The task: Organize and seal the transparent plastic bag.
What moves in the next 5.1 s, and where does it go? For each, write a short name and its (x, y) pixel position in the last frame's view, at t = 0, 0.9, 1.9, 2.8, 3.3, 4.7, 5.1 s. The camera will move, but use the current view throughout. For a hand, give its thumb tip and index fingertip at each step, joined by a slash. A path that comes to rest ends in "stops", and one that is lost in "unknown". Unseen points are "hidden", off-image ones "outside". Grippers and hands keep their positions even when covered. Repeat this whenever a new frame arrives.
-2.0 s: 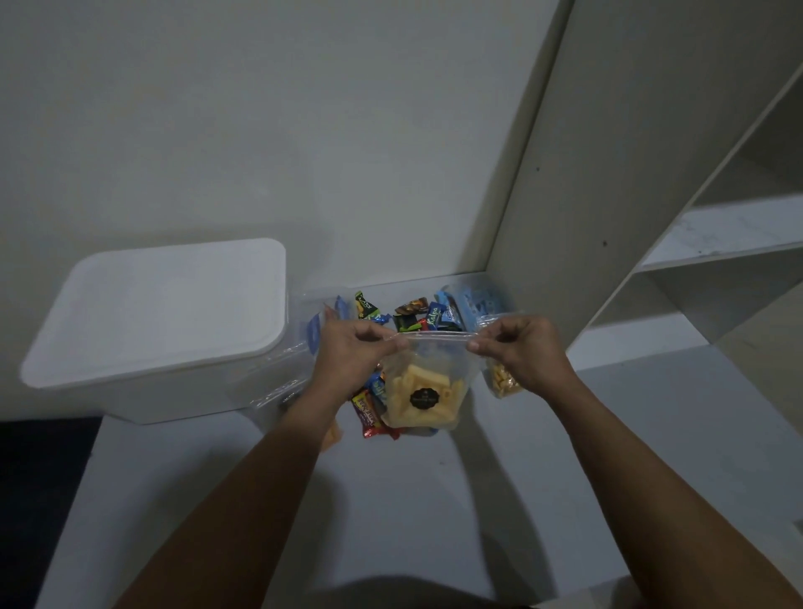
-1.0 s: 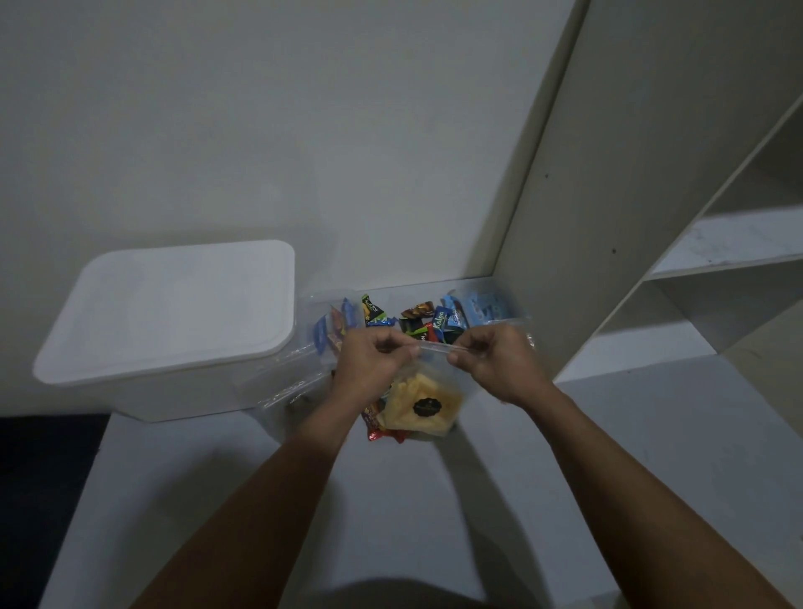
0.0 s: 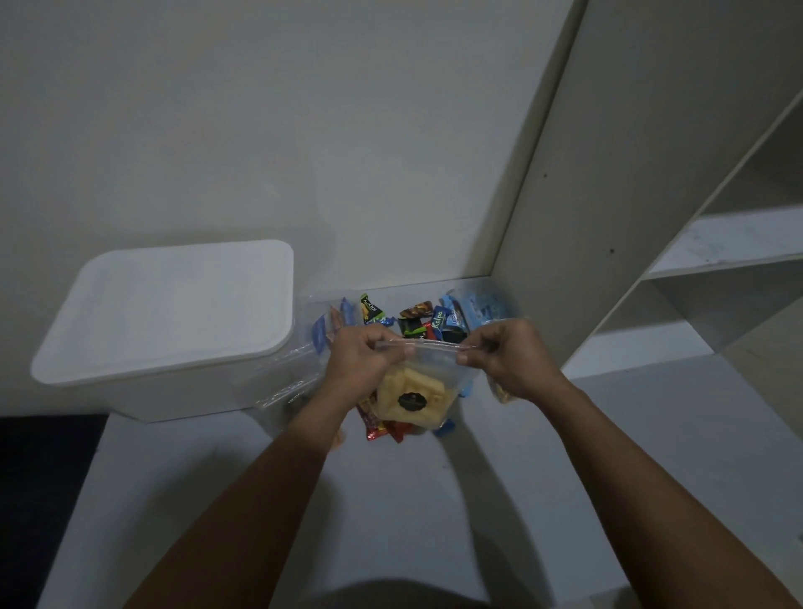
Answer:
clear zip bag of yellow snacks: (418, 388) (411, 383) (391, 410) (331, 428) (322, 428) stops
small zip bag of golden-brown snacks: (502, 392) (502, 392) (502, 392) (502, 392) (513, 377) (513, 366) (520, 381)
left hand: (415, 344)/(411, 344) (403, 341)/(406, 342) (356, 397)/(357, 398) (288, 420)/(268, 398) (434, 381)/(437, 367) (483, 344)/(471, 347) (482, 367)/(476, 354)
right hand: (457, 359)/(459, 353) (436, 359)/(442, 341) (420, 365)/(413, 357) (354, 363)/(357, 352) (483, 350)/(488, 340) (517, 377)/(513, 365) (528, 375)/(517, 378)

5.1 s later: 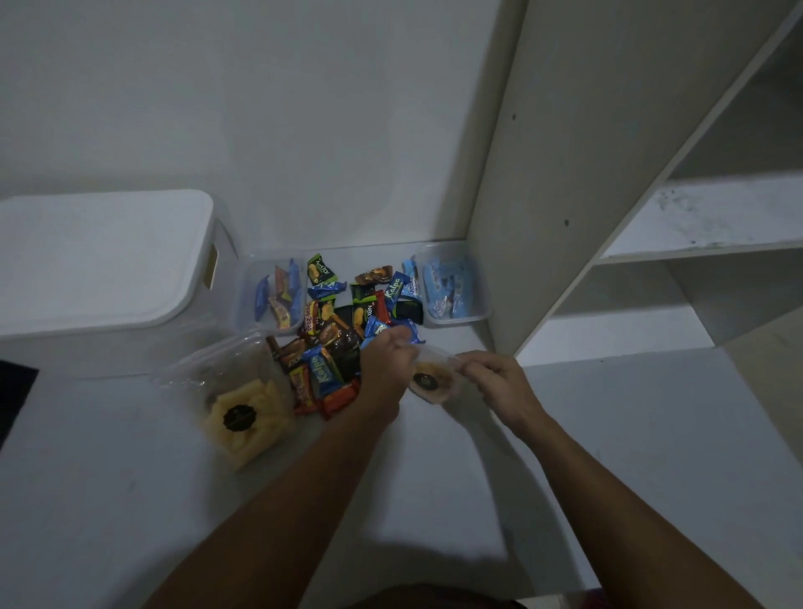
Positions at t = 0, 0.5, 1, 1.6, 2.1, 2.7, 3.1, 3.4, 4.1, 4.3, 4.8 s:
small zip bag of golden-brown snacks: (430, 375) (438, 396) (445, 372) (446, 377) (447, 370) (448, 365) (444, 369) (441, 372) (435, 367) (434, 361) (440, 354)
left hand: (409, 350)/(409, 333) (428, 375)/(416, 367) (426, 362)/(418, 345) (423, 338)/(425, 337) (433, 335)/(432, 336) (441, 339)/(443, 337) (434, 337)/(434, 338) (429, 336)/(432, 335) (425, 331)/(424, 328) (421, 330)/(417, 326) (426, 335)/(428, 342)
right hand: (458, 364)/(446, 365) (451, 382)/(452, 391) (471, 352)/(473, 356) (467, 351)/(474, 345) (473, 342)/(475, 347) (466, 342)/(466, 343) (459, 343)/(461, 345) (461, 343)/(464, 344) (475, 341)/(479, 341) (472, 341)/(476, 341) (463, 344)/(464, 340)

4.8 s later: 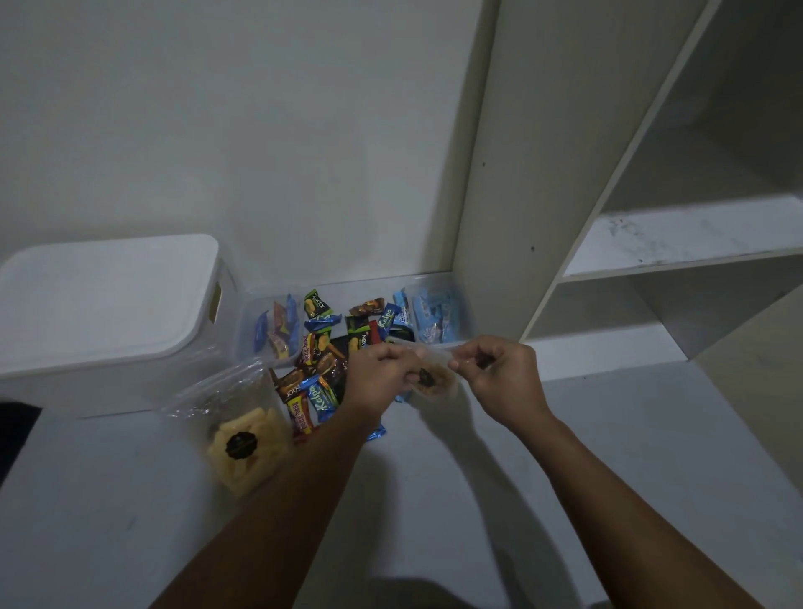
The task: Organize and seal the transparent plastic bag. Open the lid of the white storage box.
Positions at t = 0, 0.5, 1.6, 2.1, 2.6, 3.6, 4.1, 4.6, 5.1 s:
small zip bag of golden-brown snacks: (432, 373) (428, 380) (284, 465) (275, 467) stops
white storage box lid: (99, 303) (99, 303) (99, 303) (99, 303) (107, 301) (92, 288) (89, 283) outside outside
left hand: (417, 354)/(420, 361) (417, 370)/(420, 369) (239, 469)/(242, 465) (170, 425)/(168, 426) outside outside outside outside outside
right hand: (452, 362)/(452, 357) (447, 363)/(443, 367) (295, 420)/(288, 427) (248, 383)/(242, 381) (178, 304)/(200, 280) (180, 294)/(200, 290) (170, 288)/(196, 262) (87, 354)/(115, 290) (37, 562)/(73, 461)

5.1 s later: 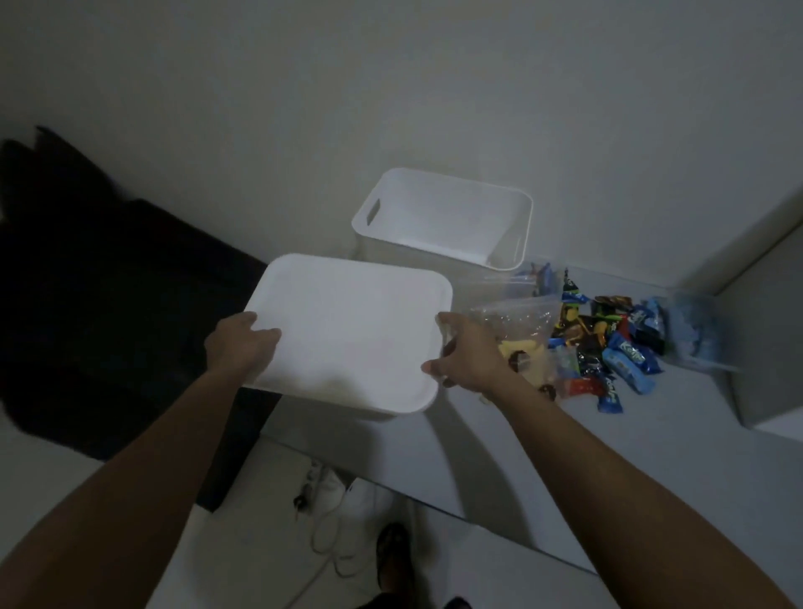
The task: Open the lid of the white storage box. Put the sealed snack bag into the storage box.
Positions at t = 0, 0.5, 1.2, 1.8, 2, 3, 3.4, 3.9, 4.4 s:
white storage box lid: (344, 331) (366, 402) (371, 398) stops
clear zip bag of orange snacks: (480, 356) (480, 356) (480, 356) (480, 356) (480, 356) (503, 293) (501, 296) (501, 302) (516, 297)
left hand: (278, 330)/(253, 317) (307, 411)/(288, 390) (351, 375)/(339, 352) (489, 331)/(481, 309) (507, 320)/(492, 297) (482, 286)/(474, 285) (486, 310)/(468, 292) (488, 311)/(483, 315) (487, 310)/(474, 300)
right hand: (427, 369)/(444, 317) (432, 443)/(452, 400) (463, 390)/(469, 383) (566, 330)/(570, 321) (592, 324)/(594, 319) (566, 298)/(558, 291) (560, 313)/(561, 316) (562, 332)/(569, 326) (553, 290)/(551, 306)

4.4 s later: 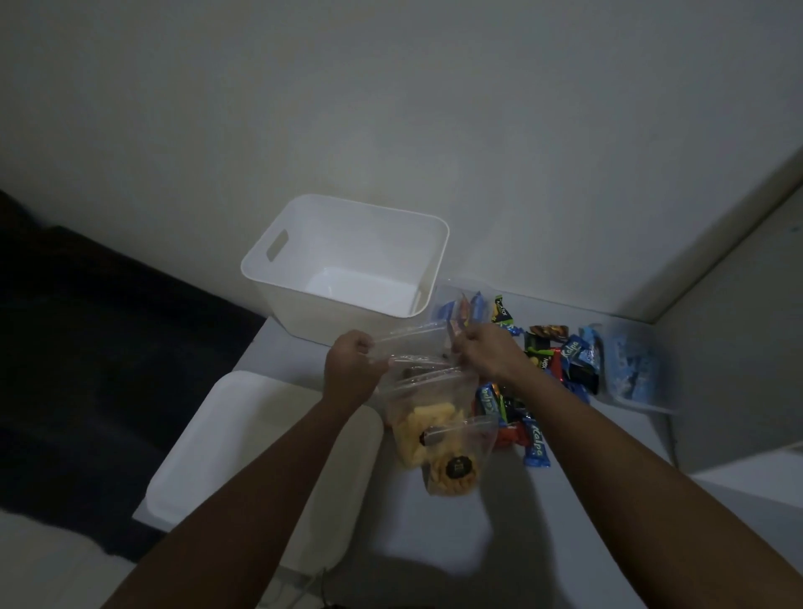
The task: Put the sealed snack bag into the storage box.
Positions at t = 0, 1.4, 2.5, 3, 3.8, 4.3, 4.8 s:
clear zip bag of yellow snacks: (425, 414) (425, 414) (425, 414) (419, 396) (417, 405) (403, 256) (370, 263)
small zip bag of golden-brown snacks: (458, 460) (458, 460) (458, 460) (458, 460) (497, 415) (463, 249) (402, 281)
clear zip bag of dark snacks: (399, 365) (351, 243) (397, 266) (402, 285) (402, 285) hidden hidden
clear zip bag of orange snacks: (424, 344) (420, 243) (415, 274) (420, 282) (420, 282) hidden hidden
left hand: (390, 361)/(374, 351) (356, 206)/(361, 205) (389, 234)/(384, 263) (389, 352)/(367, 339) (431, 356)/(429, 356) (371, 171)/(372, 182) (358, 225)/(354, 225)
right hand: (458, 339)/(458, 356) (439, 207)/(429, 192) (437, 248)/(433, 253) (466, 391)/(457, 380) (512, 381)/(498, 370) (489, 179)/(474, 181) (410, 238)/(409, 242)

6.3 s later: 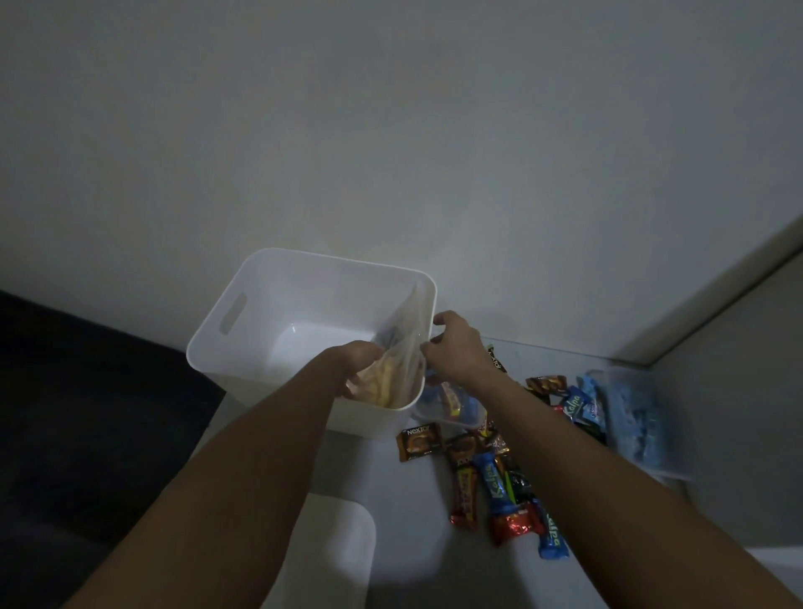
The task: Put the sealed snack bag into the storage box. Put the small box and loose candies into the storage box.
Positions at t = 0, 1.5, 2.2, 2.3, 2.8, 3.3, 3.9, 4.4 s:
small clear box of light blue candies: (641, 423) (637, 416) (630, 406) (616, 390) (478, 363) (473, 378) (473, 370) (512, 346)
small clear box of blue and brown snacks: (450, 399) (450, 399) (450, 399) (450, 399) hidden hidden (474, 419) (508, 403)
left hand: (388, 352)/(381, 365) (619, 446)/(616, 422) (602, 434)/(601, 403) (592, 415)/(585, 388) (475, 385)/(457, 359) (470, 407)/(449, 380) (461, 384)/(446, 364) (506, 353)/(488, 334)
right hand: (416, 347)/(430, 320) (650, 454)/(649, 457) (664, 440)/(675, 413) (651, 422)/(661, 392) (517, 390)/(517, 376) (507, 401)/(514, 381) (504, 389)/(504, 376) (546, 381)/(552, 342)

